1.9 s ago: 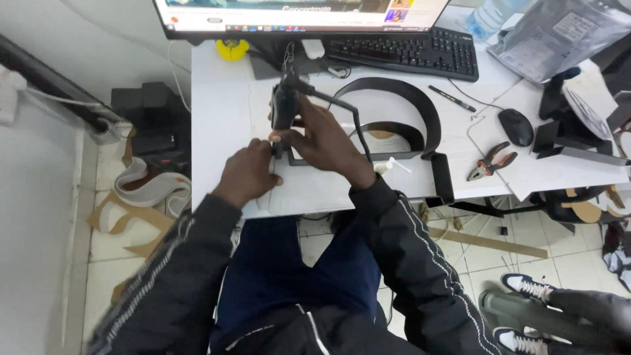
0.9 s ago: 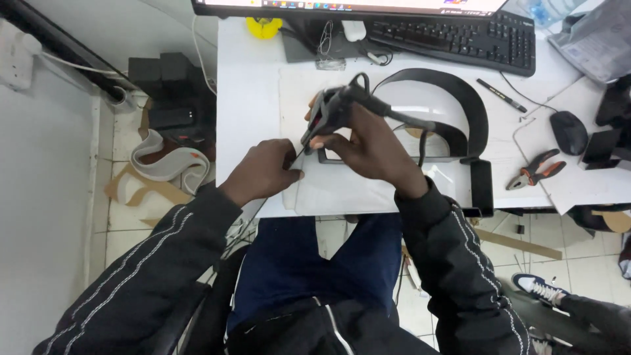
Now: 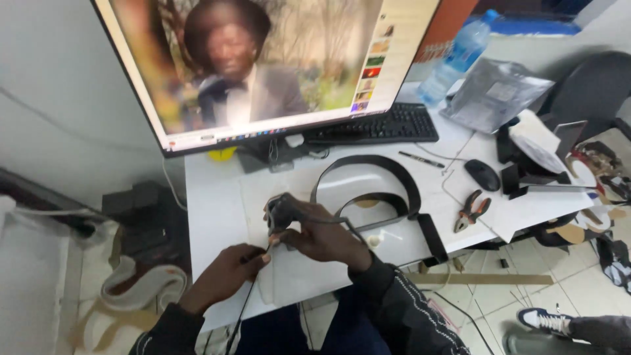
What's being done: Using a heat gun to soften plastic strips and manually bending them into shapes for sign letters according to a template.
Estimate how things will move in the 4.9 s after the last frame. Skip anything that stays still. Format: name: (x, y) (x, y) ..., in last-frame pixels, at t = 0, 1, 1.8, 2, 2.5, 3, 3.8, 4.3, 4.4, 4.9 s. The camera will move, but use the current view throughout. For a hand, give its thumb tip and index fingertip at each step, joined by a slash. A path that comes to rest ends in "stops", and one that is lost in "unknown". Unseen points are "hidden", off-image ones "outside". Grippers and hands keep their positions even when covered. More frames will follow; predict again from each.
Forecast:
long black plastic strip: (264, 255) (264, 257) (268, 253) (270, 256) (268, 255) (268, 252) (266, 259) (263, 254) (263, 251) (275, 237)
left hand: (271, 254)/(269, 265) (269, 250)/(267, 254) (289, 268)/(271, 238) (286, 267)/(274, 238) (278, 268)/(265, 251) (276, 274)/(263, 257) (265, 273)/(263, 259) (274, 256)/(265, 244) (277, 248)/(262, 232) (277, 240)/(270, 230)
right hand: (272, 236)/(276, 229) (273, 240)/(270, 211) (275, 240)/(272, 206) (275, 241)/(272, 209) (273, 239)/(270, 195) (269, 238)/(269, 227) (265, 238)/(267, 237) (269, 234)/(266, 210) (266, 237)/(264, 211) (273, 242)/(272, 209)

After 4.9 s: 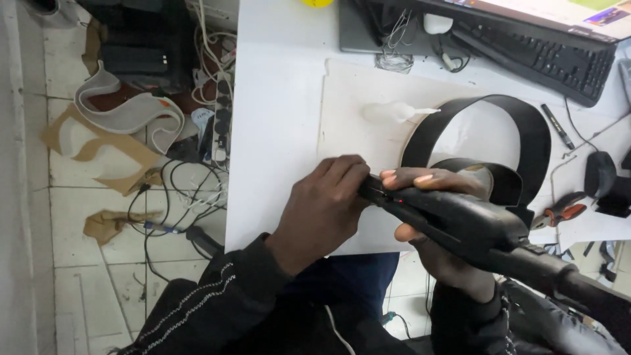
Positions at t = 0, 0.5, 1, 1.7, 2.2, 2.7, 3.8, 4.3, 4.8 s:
black flat iron heating tool: (458, 222) (467, 214) (472, 237) (474, 226) (470, 230) (462, 229) (475, 222) (469, 225) (463, 216)
long black plastic strip: (367, 189) (365, 187) (357, 194) (342, 198) (344, 195) (343, 195) (347, 184) stops
left hand: (366, 192)/(366, 177) (356, 195)/(364, 181) (366, 203)/(364, 182) (342, 224)/(343, 200) (339, 224)/(341, 202) (342, 225)/(342, 205) (335, 214)/(338, 198) (330, 213)/(334, 194) (332, 217)/(336, 193)
right hand: (401, 239)/(419, 184) (416, 251)/(454, 155) (432, 180)/(453, 196) (444, 172)/(484, 158) (439, 186)/(444, 190) (433, 193)/(441, 184) (434, 193)/(447, 189) (426, 197)/(442, 191) (434, 183)/(442, 172)

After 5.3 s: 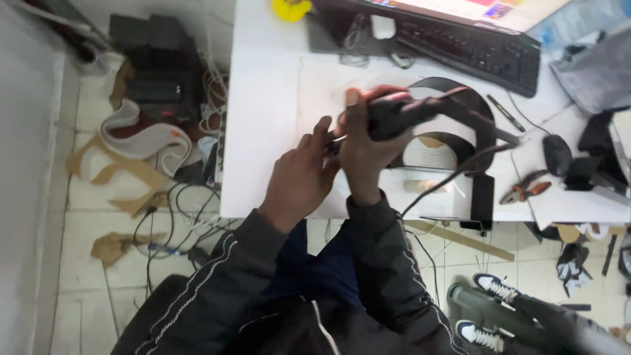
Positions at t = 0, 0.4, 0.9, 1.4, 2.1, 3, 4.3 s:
long black plastic strip: (330, 150) hidden hidden hidden (329, 149) (321, 155) (319, 159)
left hand: (337, 163)/(327, 123) (329, 160)/(334, 128) (319, 168)/(329, 146) (318, 167)/(324, 154) (332, 161)/(328, 140) (329, 187)/(314, 173) (314, 188)/(312, 180)
right hand: (352, 88)/(367, 95) (344, 93)/(356, 99) (349, 99)/(360, 94) (350, 98)/(362, 109) (349, 86)/(365, 103) (353, 103)/(431, 110) (344, 91)/(359, 104)

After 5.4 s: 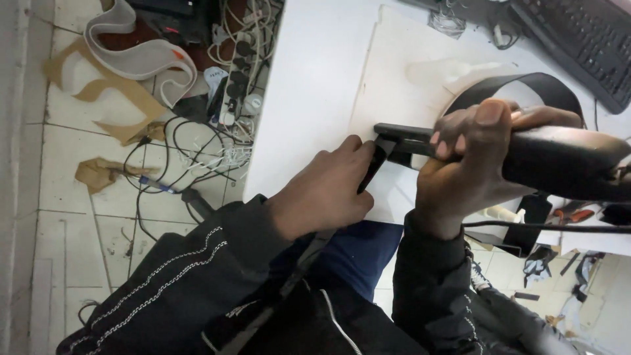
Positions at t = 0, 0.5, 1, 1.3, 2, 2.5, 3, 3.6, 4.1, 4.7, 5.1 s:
black flat iron heating tool: (542, 160) (550, 153) (547, 146) (541, 150) (525, 151) (535, 157) (524, 157) (531, 179) (544, 153) (533, 153) (539, 155)
long black plastic strip: (378, 160) (374, 158) (375, 158) (373, 162) (388, 153) (370, 148) (373, 142) (372, 153) (373, 153) (371, 157) (376, 154)
left hand: (359, 194)/(364, 174) (355, 189)/(357, 175) (361, 191)/(362, 176) (364, 195)/(368, 173) (381, 198)/(388, 177) (376, 184)/(376, 203) (375, 173)/(369, 183) (357, 186)/(362, 160) (348, 191)/(363, 169) (374, 194)/(365, 166) (378, 174)/(373, 159)
right hand: (486, 102)/(489, 141) (499, 100)/(519, 121) (496, 92)/(519, 112) (490, 99)/(513, 118) (476, 102)/(529, 115) (497, 119)/(503, 136) (485, 113)/(496, 130) (464, 124)/(490, 142) (496, 102)/(500, 128) (481, 102)/(497, 127) (483, 103)/(516, 125)

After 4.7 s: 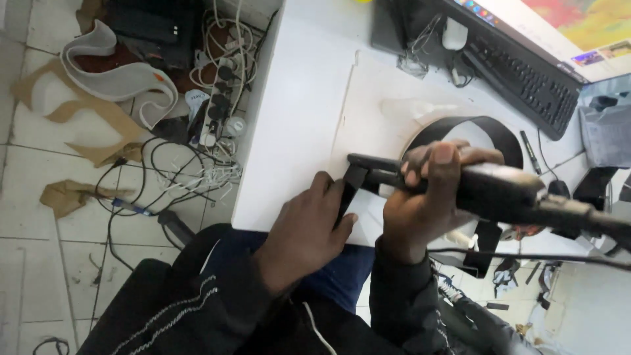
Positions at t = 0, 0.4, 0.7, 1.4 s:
black flat iron heating tool: (483, 191) (489, 191) (475, 188) (584, 235)
long black plastic strip: (351, 185) (356, 183) (360, 181) (371, 183)
left hand: (355, 219)/(346, 193) (358, 202)/(353, 187) (361, 194)/(350, 179) (364, 202)/(356, 181)
right hand: (442, 148)/(455, 169) (444, 148)/(470, 166) (443, 146)/(459, 167) outside/(602, 226)

